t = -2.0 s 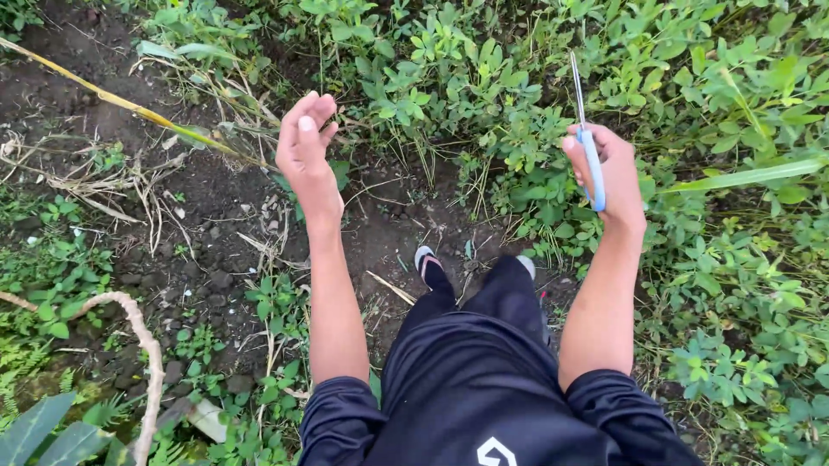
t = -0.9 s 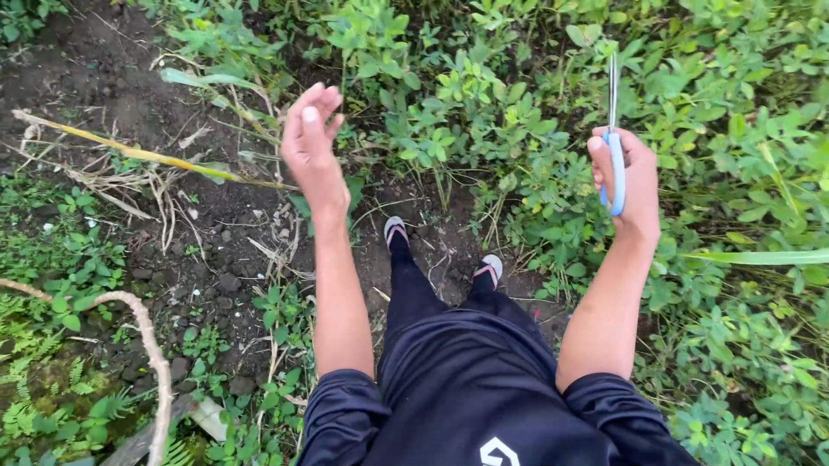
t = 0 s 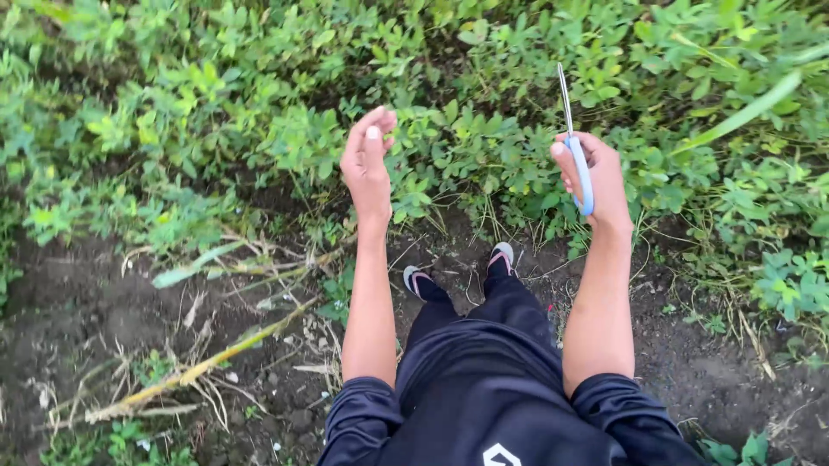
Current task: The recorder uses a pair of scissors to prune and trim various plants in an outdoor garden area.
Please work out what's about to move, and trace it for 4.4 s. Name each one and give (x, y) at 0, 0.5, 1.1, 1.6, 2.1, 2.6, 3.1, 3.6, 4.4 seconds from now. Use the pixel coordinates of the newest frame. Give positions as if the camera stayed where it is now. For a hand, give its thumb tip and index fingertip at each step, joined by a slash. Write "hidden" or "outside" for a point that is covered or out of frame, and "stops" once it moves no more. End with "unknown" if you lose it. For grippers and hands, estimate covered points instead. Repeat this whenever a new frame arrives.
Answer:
blue-handled scissors: (573, 141) (644, 152) (667, 197) (778, 170) (793, 187) (783, 202) (744, 178) (659, 171) (579, 180)
left hand: (373, 129)/(380, 110) (445, 114)/(456, 99) (457, 117)/(471, 104) (565, 111)/(572, 98) (591, 120)/(599, 109) (579, 105)/(590, 94) (559, 118)/(566, 108) (580, 136)/(587, 129) (567, 149)/(569, 144)
right hand: (552, 148)/(555, 142) (622, 150)/(620, 157) (650, 192)/(645, 194) (767, 164)/(751, 171) (780, 180)/(767, 185) (767, 195)/(757, 199) (729, 177)/(721, 177) (651, 173)/(643, 171) (572, 177)/(569, 186)

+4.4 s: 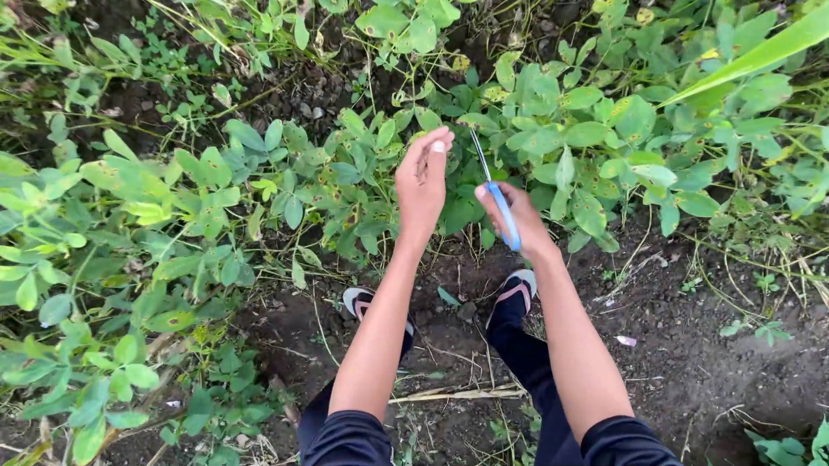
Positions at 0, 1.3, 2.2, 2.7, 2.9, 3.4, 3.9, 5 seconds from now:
blue-handled scissors: (494, 189) outside hidden hidden hidden hidden hidden hidden
left hand: (440, 146)/(445, 130) outside unknown
right hand: (477, 191)/(481, 199) outside unknown

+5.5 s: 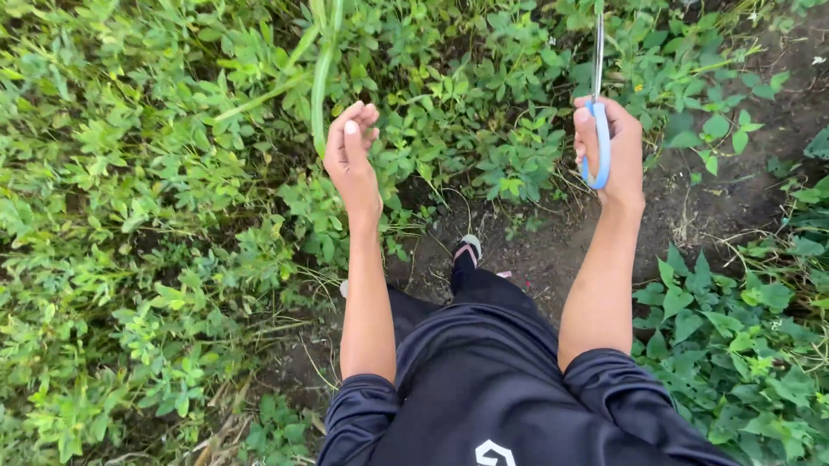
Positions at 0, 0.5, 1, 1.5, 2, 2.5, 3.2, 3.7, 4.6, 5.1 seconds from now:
blue-handled scissors: (597, 107) (630, 116) (599, 113) (563, 101) (533, 119) (528, 132) (529, 136) (528, 140) (534, 117) (510, 98)
left hand: (351, 123)/(360, 105) (394, 101)/(402, 84) (417, 99)/(427, 85) (478, 112)/(482, 106) (483, 130)/(484, 125) (489, 146)/(484, 135) (490, 144)/(482, 138) (489, 144)/(480, 140) (477, 133)/(473, 129) (423, 116)/(421, 104)
right hand: (577, 111)/(575, 107) (610, 120)/(611, 112) (580, 120)/(581, 115) (553, 109)/(554, 109) (526, 128)/(534, 126) (522, 140)/(535, 139) (523, 145)/(531, 146) (521, 147)/(528, 149) (526, 124)/(529, 125) (499, 109)/(497, 107)

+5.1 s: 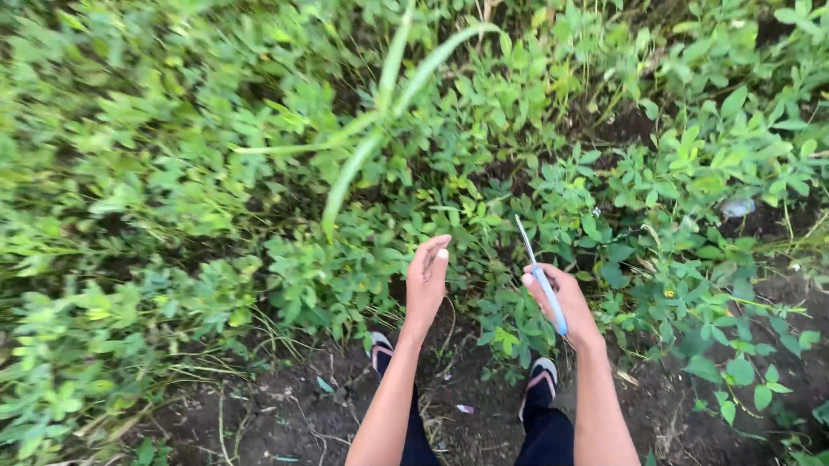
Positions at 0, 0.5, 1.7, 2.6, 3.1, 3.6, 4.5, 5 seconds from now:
blue-handled scissors: (539, 273) (476, 294) (427, 304) (429, 207) (406, 133) (410, 130) (399, 139) (412, 145)
left hand: (443, 253)/(447, 239) (315, 286)/(324, 264) (165, 454)/(170, 418) (264, 195)/(271, 179) (316, 131)/(317, 120) (338, 110)/(340, 101) (346, 111)/(348, 104) (352, 107)/(354, 101)
right hand: (523, 280)/(522, 273) (452, 306)/(456, 281) (403, 318)/(408, 310) (403, 219)/(430, 217) (390, 143)/(417, 133) (395, 133)/(414, 142) (384, 142)/(406, 146) (393, 154)/(417, 154)

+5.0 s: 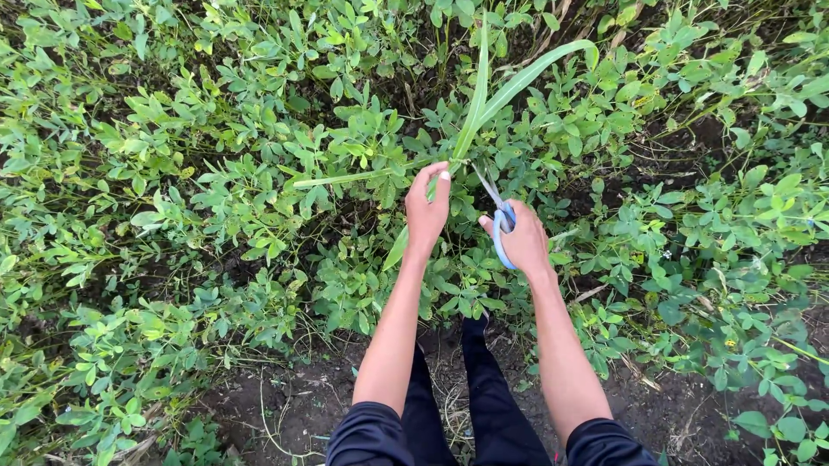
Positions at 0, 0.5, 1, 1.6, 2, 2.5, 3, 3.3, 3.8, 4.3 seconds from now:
blue-handled scissors: (501, 211) (484, 202) (545, 235) (566, 267) (430, 361) outside outside outside outside outside
left hand: (444, 175)/(444, 163) (439, 179)/(439, 167) (428, 230)/(430, 211) (365, 344)/(365, 319) outside/(229, 457) outside outside outside outside outside
right hand: (481, 222)/(504, 219) (467, 204)/(488, 209) (527, 241)/(534, 233) (545, 285)/(545, 263) (412, 383)/(417, 363) outside outside outside outside outside

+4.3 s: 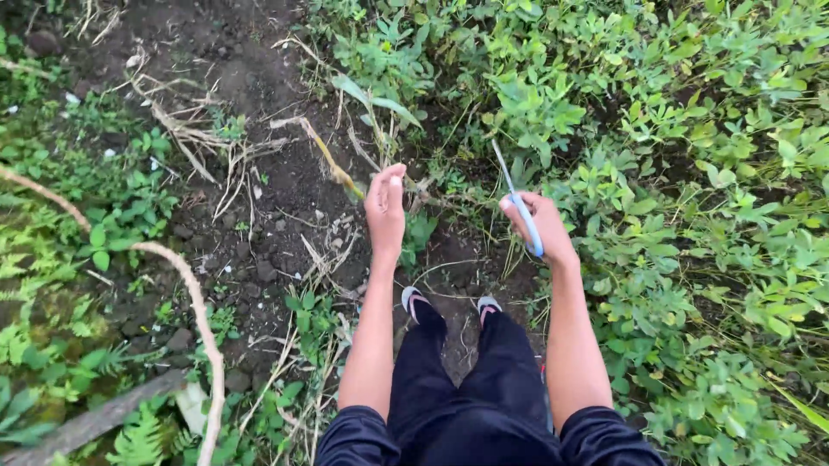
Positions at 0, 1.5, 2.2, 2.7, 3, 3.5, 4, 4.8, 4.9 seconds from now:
blue-handled scissors: (516, 198) (458, 137) (453, 142) (451, 148) (450, 140) (465, 133) (455, 98) (416, 130) (419, 123)
left hand: (396, 178)/(402, 169) (399, 111)/(399, 108) (412, 113)/(413, 113) (408, 106)/(411, 108) (409, 102)/(414, 105) (411, 100)/(411, 99) (371, 72)/(373, 58) (272, 99)/(283, 82) (280, 104)/(291, 87)
right hand: (501, 205)/(502, 209) (448, 141)/(452, 150) (443, 144)/(446, 153) (440, 151)/(448, 165) (439, 137)/(447, 154) (453, 134)/(458, 148) (441, 110)/(442, 108) (396, 140)/(402, 136) (400, 133)/(406, 132)

